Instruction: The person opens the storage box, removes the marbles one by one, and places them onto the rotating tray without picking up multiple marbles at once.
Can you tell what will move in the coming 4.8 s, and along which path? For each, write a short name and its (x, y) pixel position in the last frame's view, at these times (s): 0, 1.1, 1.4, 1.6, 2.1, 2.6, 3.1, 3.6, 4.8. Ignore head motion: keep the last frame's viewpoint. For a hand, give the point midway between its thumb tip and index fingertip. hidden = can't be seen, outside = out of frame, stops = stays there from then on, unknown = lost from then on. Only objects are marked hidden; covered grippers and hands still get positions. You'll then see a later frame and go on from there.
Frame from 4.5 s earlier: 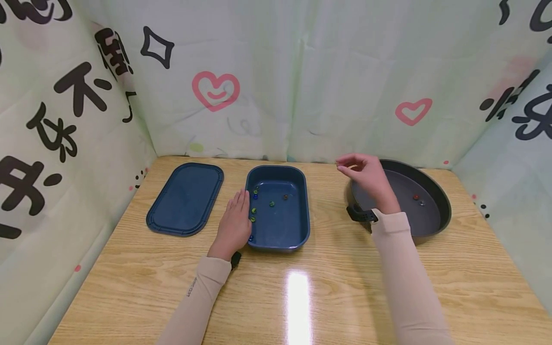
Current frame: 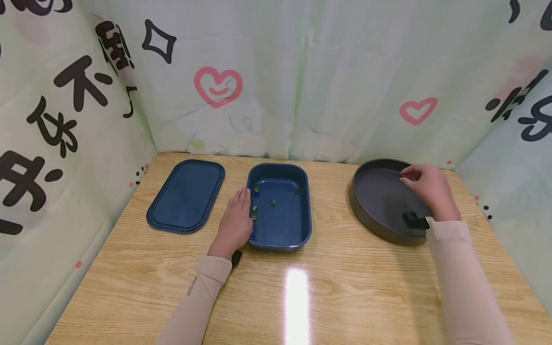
red marble: (402, 175) (338, 163) (315, 165) (299, 168) (275, 181) (277, 188) hidden hidden (295, 197)
right hand: (404, 178) (342, 165) (320, 165) (304, 169) (282, 182) (285, 188) (289, 197) (290, 199) (320, 177)

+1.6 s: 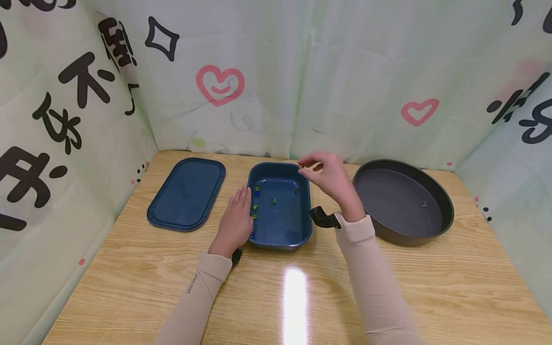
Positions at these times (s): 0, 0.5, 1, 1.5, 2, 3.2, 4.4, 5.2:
red marble: (301, 167) (277, 180) (279, 187) hidden hidden (298, 194) stops
right hand: (306, 168) (284, 181) (285, 187) (290, 196) (291, 198) (321, 176) (405, 177) (426, 191)

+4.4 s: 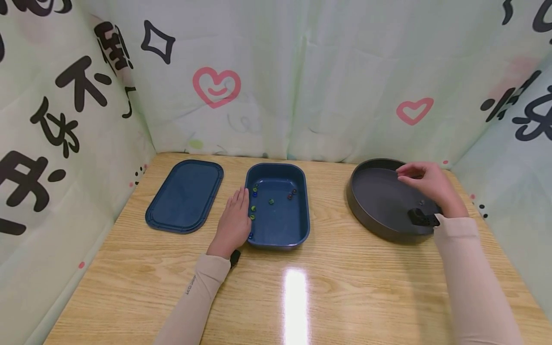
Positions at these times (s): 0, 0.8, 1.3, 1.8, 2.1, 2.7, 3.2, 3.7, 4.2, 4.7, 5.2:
clear glass marble: (422, 202) (422, 202) (422, 202) (421, 202) (420, 202) (420, 200) (417, 189) (407, 173) (389, 164) (353, 160) (316, 159)
right hand: (401, 176) (422, 189) (426, 196) (424, 200) (424, 201) (425, 199) (421, 189) (410, 173) (394, 164) (358, 162) (322, 160)

